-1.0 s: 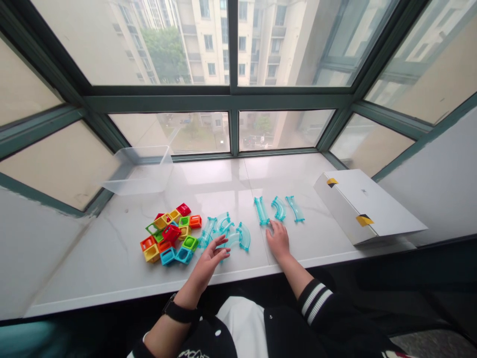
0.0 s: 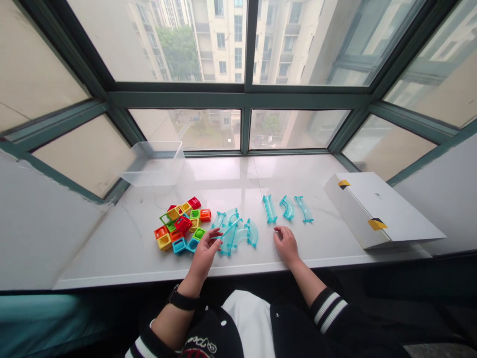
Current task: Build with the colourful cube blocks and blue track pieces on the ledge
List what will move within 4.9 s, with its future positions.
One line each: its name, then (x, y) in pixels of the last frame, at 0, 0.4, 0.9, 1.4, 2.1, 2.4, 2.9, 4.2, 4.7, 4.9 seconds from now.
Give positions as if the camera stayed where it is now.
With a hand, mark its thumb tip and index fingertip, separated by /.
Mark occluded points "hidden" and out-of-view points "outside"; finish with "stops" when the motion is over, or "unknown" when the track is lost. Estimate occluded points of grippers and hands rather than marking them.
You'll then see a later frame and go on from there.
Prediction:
curved translucent blue track piece: (232, 215) (232, 215) (232, 215) (229, 217) (227, 210) (227, 211) (231, 230) (260, 230) (267, 229) (277, 229)
left hand: (221, 239)/(219, 230) (217, 232)/(217, 223) (227, 225)/(228, 225) (225, 227)/(225, 223) (222, 220)/(224, 216) (222, 221)/(223, 218) (224, 231)/(225, 227) (244, 226)/(246, 219) (255, 217)/(256, 212) (265, 222)/(262, 211)
right hand: (276, 234)/(274, 231) (266, 240)/(262, 236) (266, 239)/(263, 236) (267, 238)/(263, 236) (267, 238)/(262, 236) (266, 239)/(263, 236) (242, 240)/(237, 230) (277, 240)/(272, 235) (282, 244)/(279, 239) (292, 243)/(289, 239)

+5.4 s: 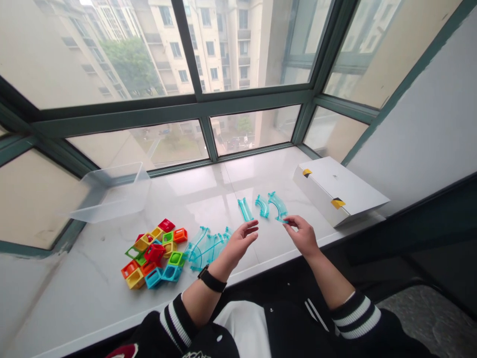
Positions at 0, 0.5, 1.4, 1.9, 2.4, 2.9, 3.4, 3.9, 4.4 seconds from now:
curved translucent blue track piece: (279, 204) (265, 202) stops
left hand: (258, 233)/(257, 222) (272, 223)/(265, 208) (269, 219)/(261, 206) (271, 218)/(262, 206) (265, 223)/(260, 209) (216, 255)/(223, 243) (195, 271)/(203, 256) (196, 272)/(203, 258) (193, 265)/(194, 255)
right hand: (284, 223)/(283, 221) (273, 213)/(271, 212) (269, 213)/(266, 212) (269, 214)/(266, 212) (271, 216)/(269, 209) (268, 218)/(270, 218) (268, 216)/(269, 218) (268, 216)/(269, 218) (270, 225)/(269, 228)

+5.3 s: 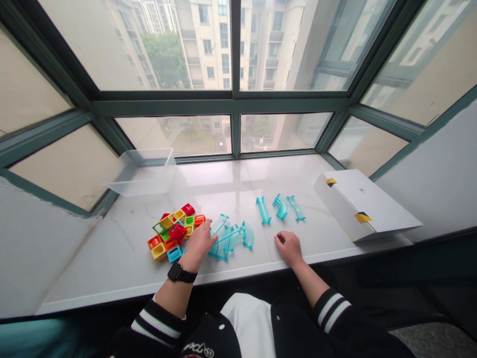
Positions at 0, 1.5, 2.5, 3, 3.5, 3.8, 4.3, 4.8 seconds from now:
wavy translucent blue track piece: (218, 225) (236, 239) (248, 243) (280, 215) (300, 203) (297, 205) stops
left hand: (214, 234)/(212, 223) (232, 251)/(234, 237) (232, 244)/(229, 231) (223, 250)/(225, 250) (213, 257)/(208, 271) stops
right hand: (277, 237)/(277, 241) (270, 239)/(269, 232) (267, 254)/(263, 241) (290, 232)/(292, 222) (301, 210)/(309, 210) (297, 209)/(304, 210) (296, 213)/(303, 210) (296, 216)/(303, 212)

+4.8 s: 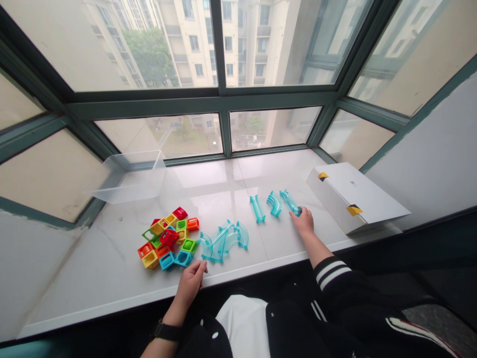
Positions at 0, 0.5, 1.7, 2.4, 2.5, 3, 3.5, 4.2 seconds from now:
left hand: (206, 261)/(204, 274) (207, 262)/(206, 273) (208, 263)/(206, 275) (206, 264)/(201, 283) (207, 265)/(201, 283) (215, 263)/(216, 261) (230, 251)/(234, 238) (230, 248)/(233, 237)
right hand: (291, 212)/(297, 208) (291, 213)/(298, 209) (294, 228)/(297, 225) (249, 248)/(247, 234) (248, 249)/(246, 237) (250, 246)/(248, 240) stops

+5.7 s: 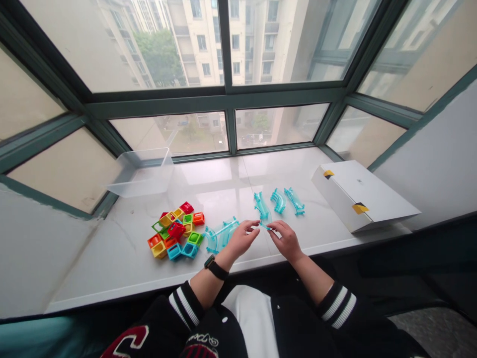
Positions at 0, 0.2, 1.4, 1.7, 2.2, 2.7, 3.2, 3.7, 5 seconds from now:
curved translucent blue track piece: (262, 210) (271, 206) (279, 196) stops
left hand: (259, 230)/(261, 222) (270, 225)/(271, 217) (283, 213)/(277, 201) (283, 213)/(277, 201) (282, 214)/(278, 201) (283, 214)/(279, 201) (281, 211)/(277, 200) (209, 223)/(212, 219) (219, 234)/(219, 221)
right hand: (271, 230)/(266, 227) (281, 223)/(277, 222) (286, 206)/(283, 205) (286, 206)/(282, 205) (286, 207)/(283, 205) (286, 208)/(282, 204) (286, 209)/(281, 202) (283, 221)/(278, 215) (257, 239)/(252, 238)

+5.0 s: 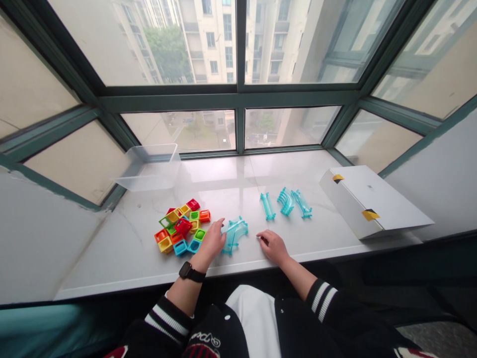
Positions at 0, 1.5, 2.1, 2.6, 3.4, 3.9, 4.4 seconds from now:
straight translucent blue track piece: (232, 228) (237, 232) (239, 233) (240, 233) (240, 227) (250, 226) (250, 221)
translucent blue track piece: (233, 239) (233, 239) (251, 246) stops
left hand: (224, 233)/(225, 220) (232, 240)/(231, 226) (232, 241)/(232, 227) (235, 241)/(235, 228) (234, 237)/(231, 226) (242, 238)/(239, 226) (247, 238)/(249, 228)
right hand: (262, 239)/(257, 238) (258, 245)/(251, 233) (259, 243)/(250, 232) (253, 253)/(248, 235) (255, 248)/(251, 231) (251, 248)/(247, 231) (253, 243)/(251, 226)

